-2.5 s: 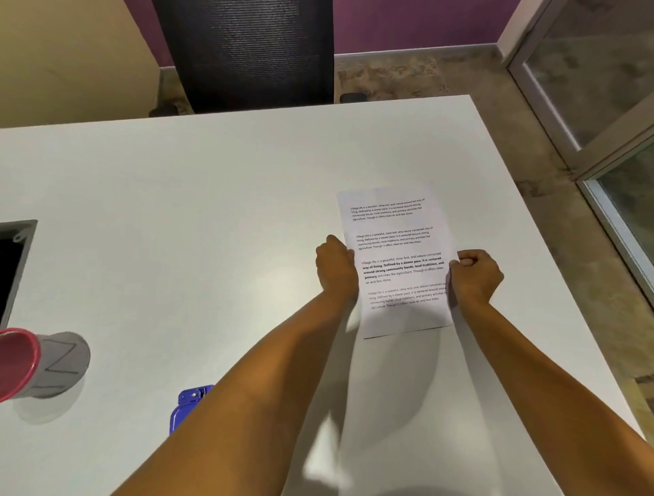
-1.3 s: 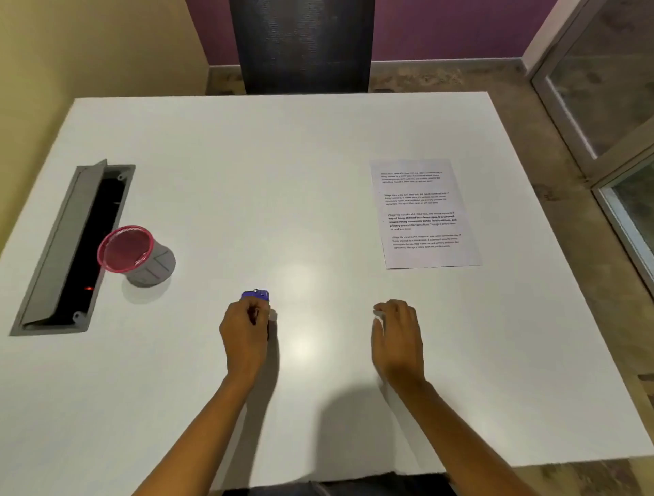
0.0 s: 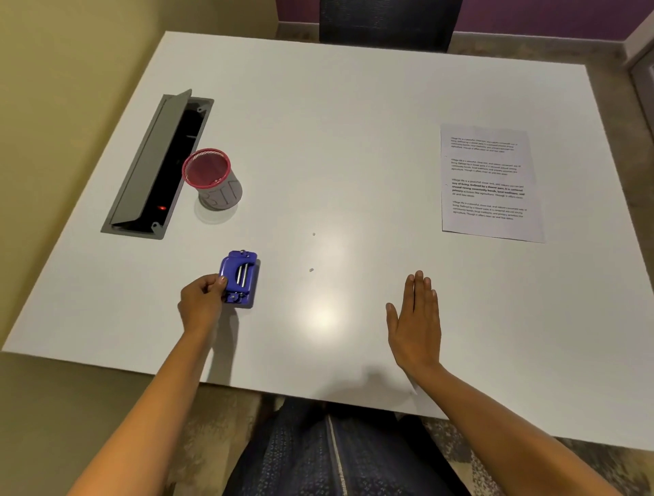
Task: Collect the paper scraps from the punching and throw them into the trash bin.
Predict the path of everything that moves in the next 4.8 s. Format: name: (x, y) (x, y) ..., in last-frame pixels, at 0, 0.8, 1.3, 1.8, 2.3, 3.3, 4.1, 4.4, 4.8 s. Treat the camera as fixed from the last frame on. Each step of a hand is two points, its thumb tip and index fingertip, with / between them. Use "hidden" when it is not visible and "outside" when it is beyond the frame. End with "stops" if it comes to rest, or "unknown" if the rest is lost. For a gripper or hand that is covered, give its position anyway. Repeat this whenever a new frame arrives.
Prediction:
blue hole punch: (238, 278) (189, 297) (192, 291) (187, 297) stops
left hand: (219, 279)/(226, 280) (168, 302)/(172, 301) (194, 293)/(187, 282) (281, 300)/(264, 275) stops
right hand: (394, 305)/(417, 279) (393, 305)/(415, 280) (394, 304)/(415, 280) (367, 290)/(366, 275) (317, 268)/(315, 264) (333, 262)/(329, 260) (324, 262)/(319, 265) (325, 266)/(319, 269) (332, 255)/(323, 258)

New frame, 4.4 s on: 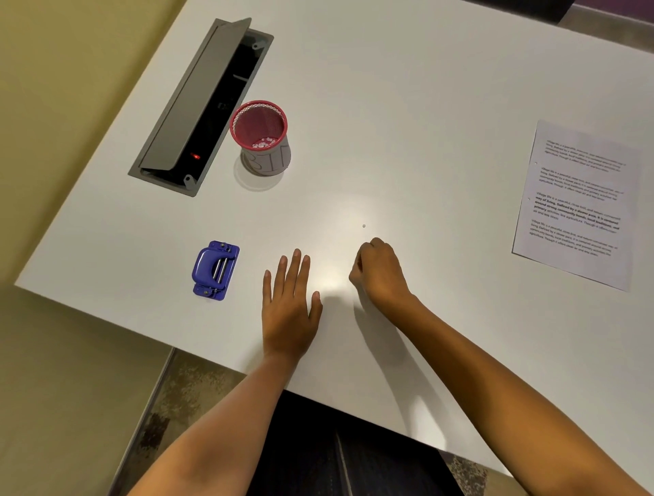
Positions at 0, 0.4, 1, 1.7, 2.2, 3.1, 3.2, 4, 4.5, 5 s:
tiny round paper scrap: (364, 226) (364, 226) (364, 226) (364, 226) (364, 226) (386, 269) (385, 258) (388, 265) (390, 270) hidden
right hand: (371, 266)/(363, 268) (383, 256)/(371, 257) (373, 263)/(370, 270) (381, 260)/(380, 268) (371, 231)/(372, 231) (386, 251)/(378, 250) (379, 258)/(371, 260) (378, 272)/(374, 276) (385, 272)/(386, 269) (377, 268)/(373, 274)

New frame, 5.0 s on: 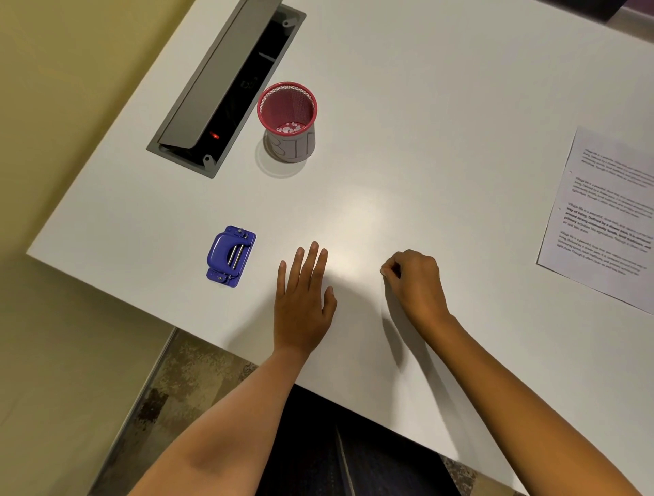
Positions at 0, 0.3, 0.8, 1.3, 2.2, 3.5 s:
tiny round paper scrap: (382, 270) (385, 271) (391, 274) (397, 276) hidden hidden
right hand: (397, 269)/(391, 274) (393, 263)/(390, 271) (400, 272)/(394, 273) (405, 267)/(407, 267) (298, 96)/(287, 96) (322, 108)/(309, 100)

